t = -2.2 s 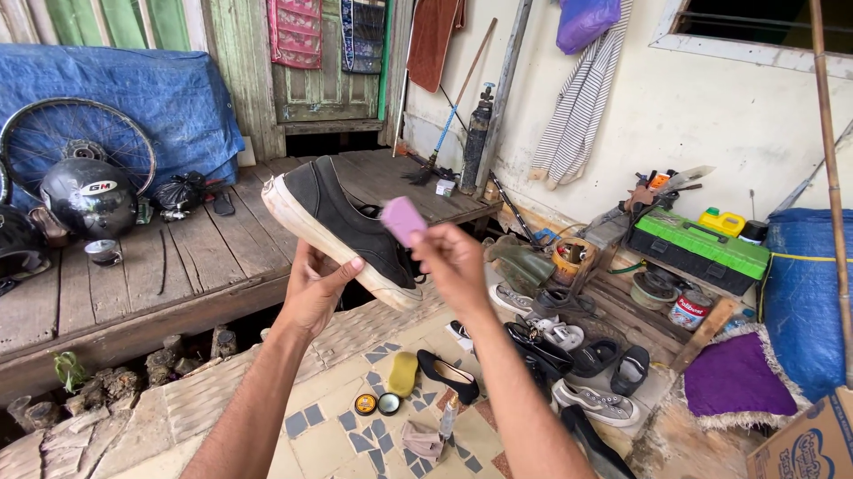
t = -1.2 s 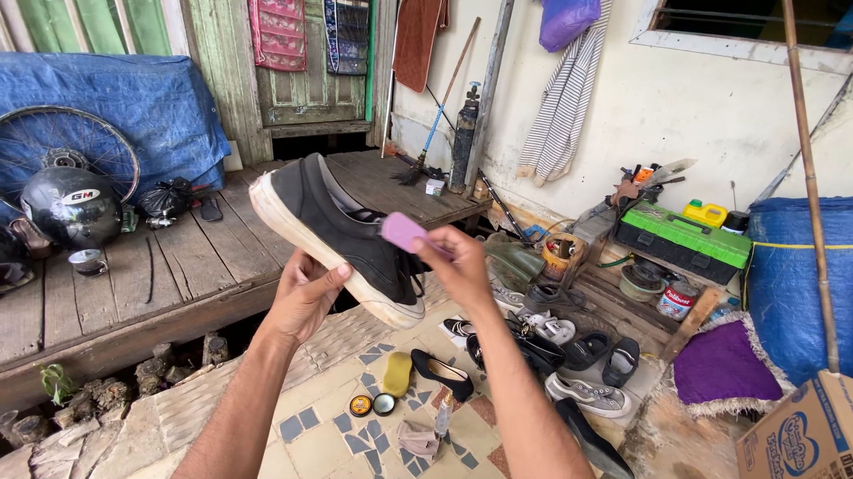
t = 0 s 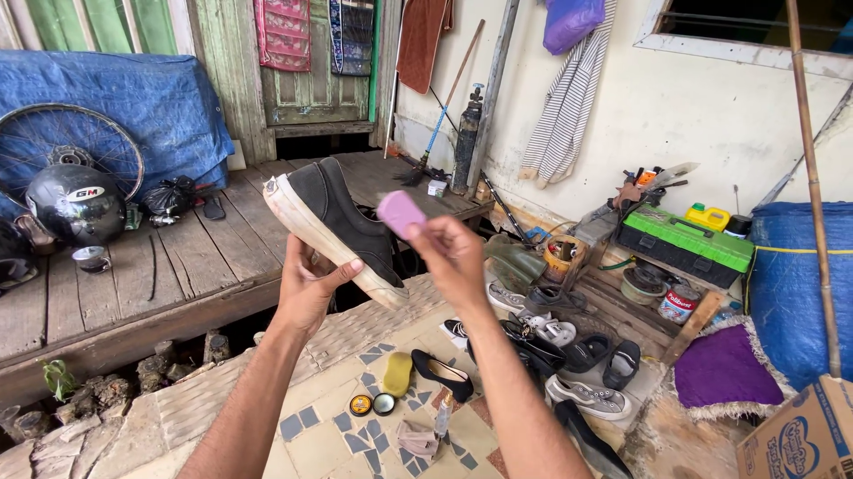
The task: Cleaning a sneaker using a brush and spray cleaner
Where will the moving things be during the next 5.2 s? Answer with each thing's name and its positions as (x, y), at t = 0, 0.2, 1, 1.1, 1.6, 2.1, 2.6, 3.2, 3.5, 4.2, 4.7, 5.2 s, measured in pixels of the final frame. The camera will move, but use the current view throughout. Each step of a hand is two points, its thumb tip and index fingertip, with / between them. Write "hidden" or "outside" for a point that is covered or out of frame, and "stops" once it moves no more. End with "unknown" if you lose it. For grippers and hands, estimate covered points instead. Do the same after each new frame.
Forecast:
black sneaker with white sole: (333, 229) (326, 216) (323, 226) (325, 232) (335, 234) (310, 221) (348, 280) (382, 266) (394, 263) (381, 233) (402, 200) (353, 206)
pink shoe brush: (407, 221) (375, 249) (384, 238) (410, 245) (381, 219) (471, 234) (421, 241) (429, 238) (437, 236) (467, 222) (378, 217) (453, 250)
left hand: (358, 268)/(323, 223) (349, 259)/(320, 218) (329, 257)/(325, 234) (338, 265)/(330, 237) (349, 266)/(337, 237) (302, 237)/(310, 223) (329, 240)/(366, 258) (314, 243)/(326, 220) (364, 320)/(334, 227) (349, 290)/(314, 216) (362, 275)/(326, 203) (336, 271)/(275, 199)
right hand: (411, 232)/(417, 239) (383, 255)/(390, 261) (392, 245)/(396, 248) (414, 251)/(416, 253) (389, 232)/(394, 239) (469, 239)/(465, 253) (396, 293)/(393, 239) (406, 260)/(414, 247) (414, 259)/(418, 256) (442, 242)/(455, 225) (393, 220)/(392, 211) (457, 256)/(460, 249)

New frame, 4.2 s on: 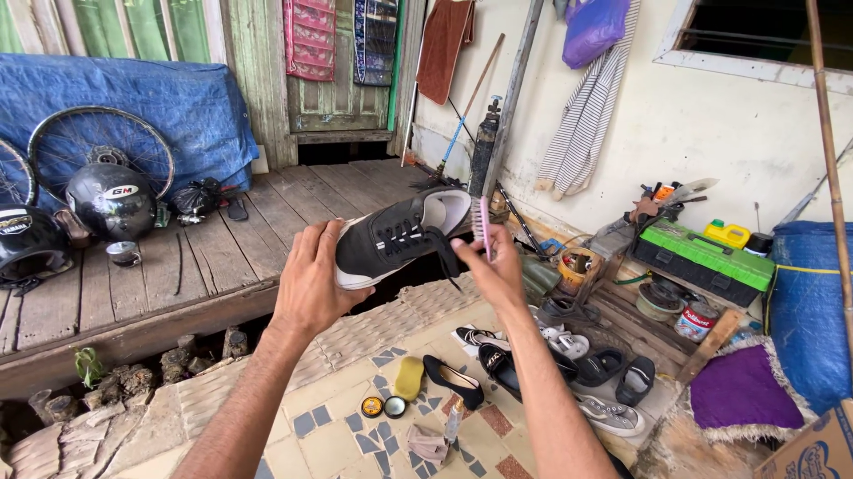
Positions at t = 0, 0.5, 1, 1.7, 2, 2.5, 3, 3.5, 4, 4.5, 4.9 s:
black sneaker with white sole: (400, 237) (422, 205) (375, 210) (381, 235) (382, 231) (382, 246) (379, 236) (378, 234) (372, 248) (370, 254) (378, 250)
pink shoe brush: (484, 229) (399, 221) (469, 256) (516, 234) (458, 248) (537, 225) (420, 243) (394, 271) (507, 224) (528, 216) (510, 236)
left hand: (367, 292)/(337, 218) (380, 277)/(349, 206) (356, 273)/(301, 201) (354, 298)/(317, 230) (357, 294)/(321, 234) (350, 308)/(322, 243) (358, 301)/(322, 237) (348, 301)/(315, 235) (330, 311)/(311, 247) (322, 317)/(307, 252) (329, 315)/(317, 250)
right hand: (458, 248)/(472, 232) (413, 224)/(412, 215) (473, 263)/(476, 255) (510, 242)/(521, 233) (460, 253)/(466, 239) (531, 229)/(544, 225) (423, 251)/(433, 244) (396, 278)/(406, 262) (509, 233)/(515, 226) (524, 217)/(527, 224) (500, 218)/(471, 223)

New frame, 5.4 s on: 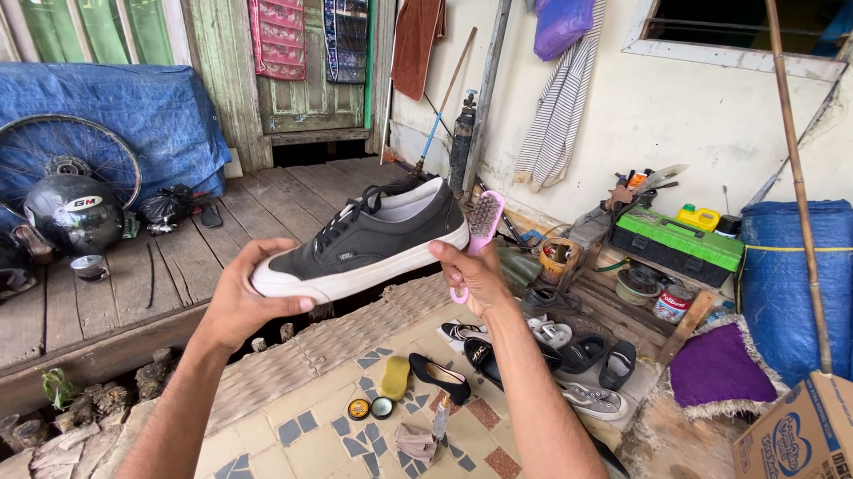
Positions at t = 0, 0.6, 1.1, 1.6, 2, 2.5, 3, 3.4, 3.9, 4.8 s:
black sneaker with white sole: (363, 243) (326, 198) (309, 189) (320, 166) (271, 160) (299, 176) (316, 206) (336, 208) (329, 221) (327, 214)
pink shoe brush: (480, 234) (429, 254) (446, 249) (375, 228) (438, 244) (375, 241) (444, 220) (378, 238) (403, 230) (377, 229)
left hand: (312, 309)/(289, 246) (351, 230)/(334, 209) (314, 220)/(311, 195) (341, 225)/(304, 192) (294, 211)/(260, 183) (305, 214)/(288, 181) (284, 218)/(318, 210) (298, 215)/(338, 210) (289, 225)/(328, 221) (297, 224)/(334, 217)
right hand: (435, 247)/(445, 240) (378, 249)/(389, 245) (455, 238)/(430, 254) (379, 235)/(388, 230) (441, 251)/(444, 252) (378, 246)/(387, 241) (447, 229)/(448, 234) (379, 241)/(393, 243) (406, 236)/(413, 243) (383, 238)/(394, 241)

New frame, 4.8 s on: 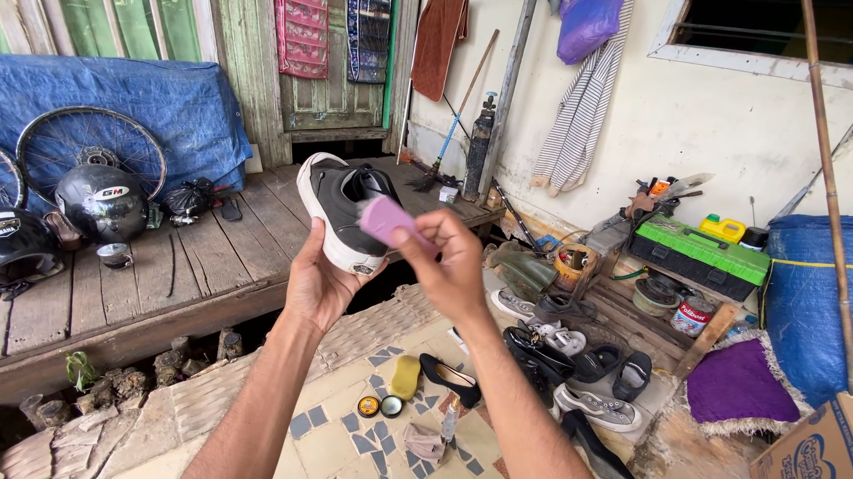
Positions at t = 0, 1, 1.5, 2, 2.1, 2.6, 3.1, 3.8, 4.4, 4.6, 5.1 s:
black sneaker with white sole: (344, 210) (362, 176) (318, 155) (324, 156) (327, 156) (337, 174) (396, 215) (387, 217) (385, 216) (384, 215) (377, 221)
pink shoe brush: (393, 226) (415, 181) (407, 263) (414, 209) (396, 220) (488, 228) (464, 220) (470, 222) (473, 220) (472, 219) (466, 221)
left hand: (315, 219)/(350, 213) (374, 249)/(334, 190) (344, 229)/(294, 176) (352, 230)/(301, 177) (357, 231)/(306, 175) (357, 248)/(307, 194) (399, 295)/(372, 219) (393, 253)/(304, 191) (389, 245)/(313, 195) (391, 244)/(325, 207) (382, 246)/(329, 221)
right hand: (399, 235)/(409, 239) (421, 197)/(429, 192) (413, 272)/(415, 271) (418, 223)/(421, 229) (399, 229)/(404, 231) (459, 232)/(456, 252) (435, 214)/(439, 239) (430, 225)/(455, 259) (433, 228)/(450, 263) (431, 230)/(447, 263) (422, 231)/(434, 262)

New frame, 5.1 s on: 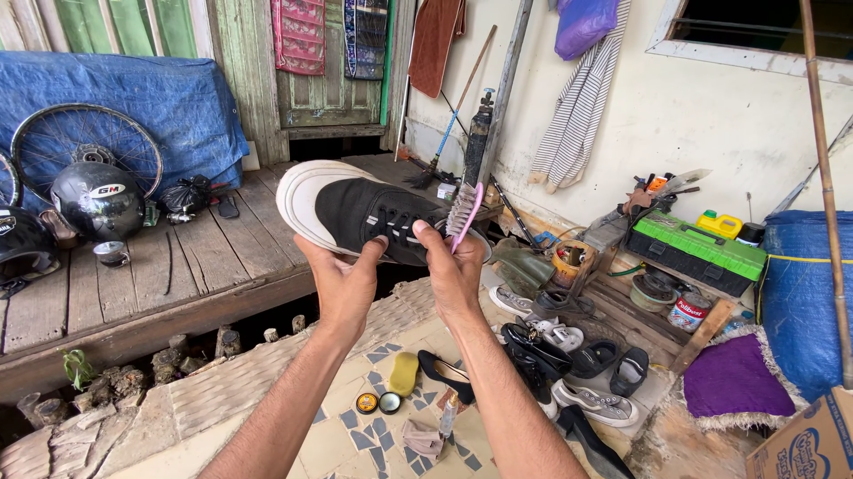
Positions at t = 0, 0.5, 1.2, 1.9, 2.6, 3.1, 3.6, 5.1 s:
black sneaker with white sole: (376, 217) (370, 219) (401, 232) (407, 252) (424, 246) (389, 149) (350, 125) (384, 159)
pink shoe brush: (465, 217) (458, 219) (469, 224) (471, 220) (462, 216) (436, 208) (460, 215) (489, 212)
left hand: (381, 242)/(328, 217) (368, 239)/(315, 215) (341, 219)/(314, 202) (327, 219)/(319, 241) (372, 279)/(380, 274) (358, 240)/(357, 225) (334, 227)/(330, 215) (338, 238)/(347, 229)
right hand: (421, 228)/(433, 259) (414, 233)/(425, 262) (436, 230)/(444, 263) (443, 225)/(452, 259) (444, 219)/(453, 230) (458, 219)/(447, 237) (465, 235)/(462, 241) (488, 221)/(488, 230)

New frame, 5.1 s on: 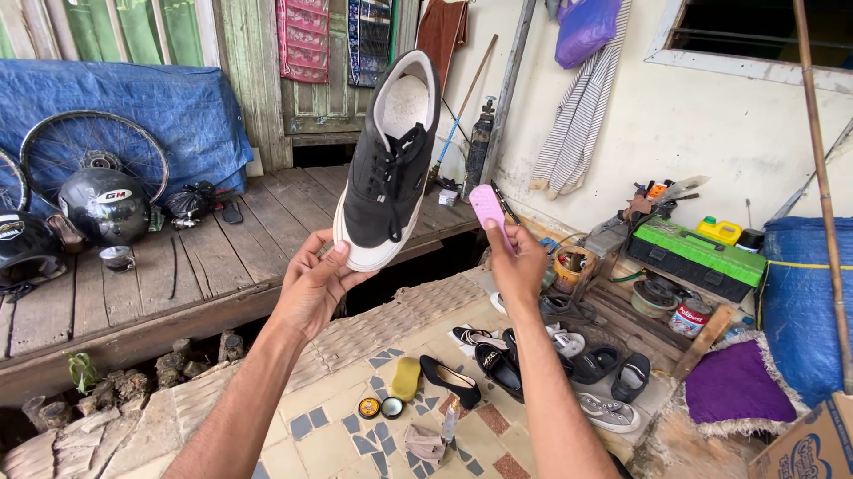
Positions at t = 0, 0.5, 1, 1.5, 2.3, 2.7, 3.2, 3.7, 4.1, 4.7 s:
black sneaker with white sole: (388, 165) (391, 175) (408, 186) (415, 207) (428, 202) (419, 211) (403, 213) (418, 228) (419, 230) (428, 282)
pink shoe brush: (492, 217) (408, 255) (512, 218) (519, 202) (517, 205) (515, 206) (488, 208) (479, 207) (489, 205) (476, 214)
left hand: (343, 243)/(351, 234) (337, 246)/(350, 240) (342, 248)/(361, 239) (346, 259)/(362, 248) (357, 268)/(358, 241) (357, 268)/(356, 244) (359, 269)/(358, 251) (373, 275)/(359, 253) (375, 275)/(363, 249) (399, 301)/(367, 239)
right hand: (491, 226)/(492, 235) (411, 265)/(417, 260) (493, 221)/(483, 239) (486, 203)/(476, 210) (471, 212)/(469, 218) (458, 224)/(463, 218) (461, 211)/(443, 220) (440, 229)/(443, 233) (446, 228)/(461, 237) (446, 233)/(463, 247)

